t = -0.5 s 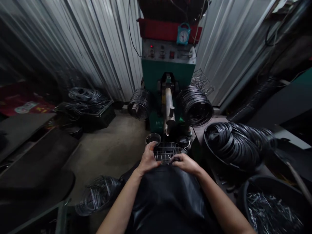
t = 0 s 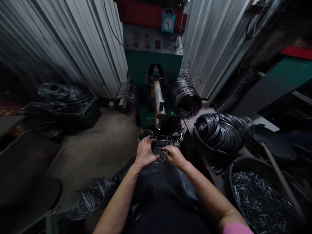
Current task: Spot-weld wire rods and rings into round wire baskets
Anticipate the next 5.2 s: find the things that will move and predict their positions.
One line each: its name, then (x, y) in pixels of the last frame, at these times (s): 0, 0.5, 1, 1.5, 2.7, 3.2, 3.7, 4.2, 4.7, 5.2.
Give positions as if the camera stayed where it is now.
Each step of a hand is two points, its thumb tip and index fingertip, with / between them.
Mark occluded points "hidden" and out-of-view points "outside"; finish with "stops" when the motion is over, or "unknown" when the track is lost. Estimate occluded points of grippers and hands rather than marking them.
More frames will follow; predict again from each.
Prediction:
round wire basket: (162, 148) (162, 148) (159, 141) (158, 137) (158, 133) (155, 133) (158, 149) (160, 151) (159, 148) (158, 141)
left hand: (157, 155)/(156, 141) (156, 152)/(156, 139) (154, 143)/(154, 132) (156, 137)/(154, 128) (155, 133)/(151, 121) (150, 137)/(142, 127) (152, 156)/(153, 140) (154, 156)/(155, 142) (153, 153)/(155, 139) (154, 143)/(154, 131)
right hand: (163, 153)/(159, 151) (164, 154)/(159, 151) (162, 145)/(157, 142) (162, 138)/(157, 136) (186, 152)/(186, 153) (181, 163)/(180, 163) (165, 155)/(164, 150) (163, 157)/(159, 153) (162, 153)/(158, 151) (163, 143)/(157, 141)

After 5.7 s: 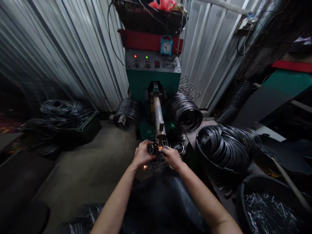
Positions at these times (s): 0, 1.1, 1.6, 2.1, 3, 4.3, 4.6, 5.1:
round wire basket: (158, 156) (158, 150) (154, 149) (158, 163) (160, 168) (158, 160) (158, 159) (160, 153)
left hand: (154, 156)/(153, 144) (155, 149)/(152, 139) (150, 158)/(139, 145) (150, 174)/(139, 151) (153, 173)/(153, 157) (156, 159)/(156, 149) (156, 157)/(156, 147) (156, 151)/(155, 141)
right hand: (162, 155)/(157, 152) (188, 175)/(188, 173) (186, 177)/(185, 176) (175, 185)/(173, 176) (164, 176)/(156, 172) (165, 161)/(157, 158) (164, 157)/(157, 155) (166, 164)/(164, 158)

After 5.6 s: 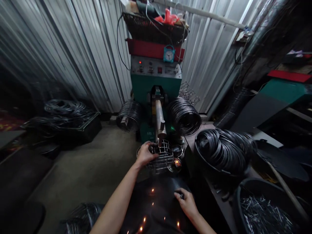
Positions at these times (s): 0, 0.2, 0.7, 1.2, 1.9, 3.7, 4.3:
round wire basket: (161, 156) (160, 159) (160, 160) (158, 156) (155, 168) hidden hidden
round wire basket with grid base: hidden hidden hidden hidden hidden (152, 207) (159, 202)
left hand: (156, 154)/(155, 145) (156, 159)/(156, 148) (157, 157)/(155, 147) (155, 136)/(152, 139) (141, 173)/(144, 173) (131, 194)/(133, 181) (138, 182)/(135, 175)
right hand: (174, 191)/(173, 193) (177, 192)/(176, 195) (176, 165)/(174, 165) (161, 138)/(162, 142) (165, 146)/(169, 150) (173, 191)/(176, 201) (210, 147)/(211, 148)

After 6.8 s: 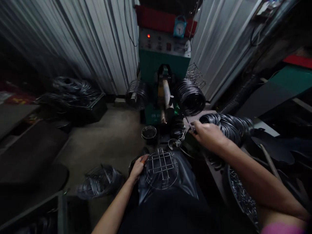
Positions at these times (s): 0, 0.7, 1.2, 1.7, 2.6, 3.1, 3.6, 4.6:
steel wire ring: (186, 121) (161, 169) stops
right hand: (190, 132)/(190, 126) (173, 154)/(171, 153) (174, 159)/(171, 155) (173, 164)/(171, 157) (175, 160)/(175, 153) (176, 157)/(175, 158) (177, 161)/(173, 154) (175, 161)/(174, 155)

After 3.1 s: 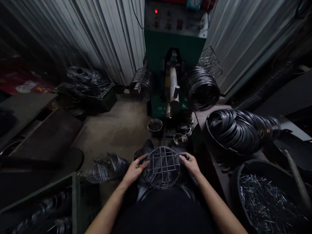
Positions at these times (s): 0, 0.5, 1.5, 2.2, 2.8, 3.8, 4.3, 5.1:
steel wire ring: (162, 167) (163, 166) (162, 166) (161, 156) (164, 162) (163, 166) stops
left hand: (150, 161)/(150, 155) (150, 161)/(150, 154) (149, 175)/(145, 157) (148, 149)/(147, 149) (152, 155)/(151, 148) (160, 179)/(150, 157) (152, 173)/(148, 156) (161, 154)/(165, 147)
right hand: (179, 156)/(178, 156) (180, 160)/(177, 153) (179, 160)/(178, 154) (176, 157)/(176, 150) (176, 147)/(173, 144) (177, 160)/(175, 151) (182, 157)/(181, 152) (190, 150)/(190, 147)

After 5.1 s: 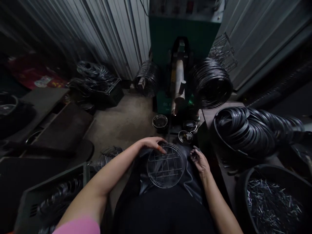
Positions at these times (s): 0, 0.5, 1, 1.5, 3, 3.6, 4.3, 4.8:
round wire basket with grid base: (166, 166) (172, 149) (172, 142) (169, 142) (171, 144) (170, 143) (172, 132) (172, 127)
left hand: (164, 152)/(168, 145) (158, 156)/(166, 139) (161, 147)/(166, 135) (158, 148)/(164, 142) (160, 150)/(167, 139) (161, 148)/(167, 137) (164, 136)/(168, 126) (168, 129)/(169, 119)
right hand: (195, 149)/(194, 146) (197, 151)/(199, 152) (200, 149)/(201, 148) (196, 155)/(197, 152) (176, 149)/(180, 147) (171, 154)/(168, 145) (174, 138)/(170, 137) (175, 130)/(171, 129)

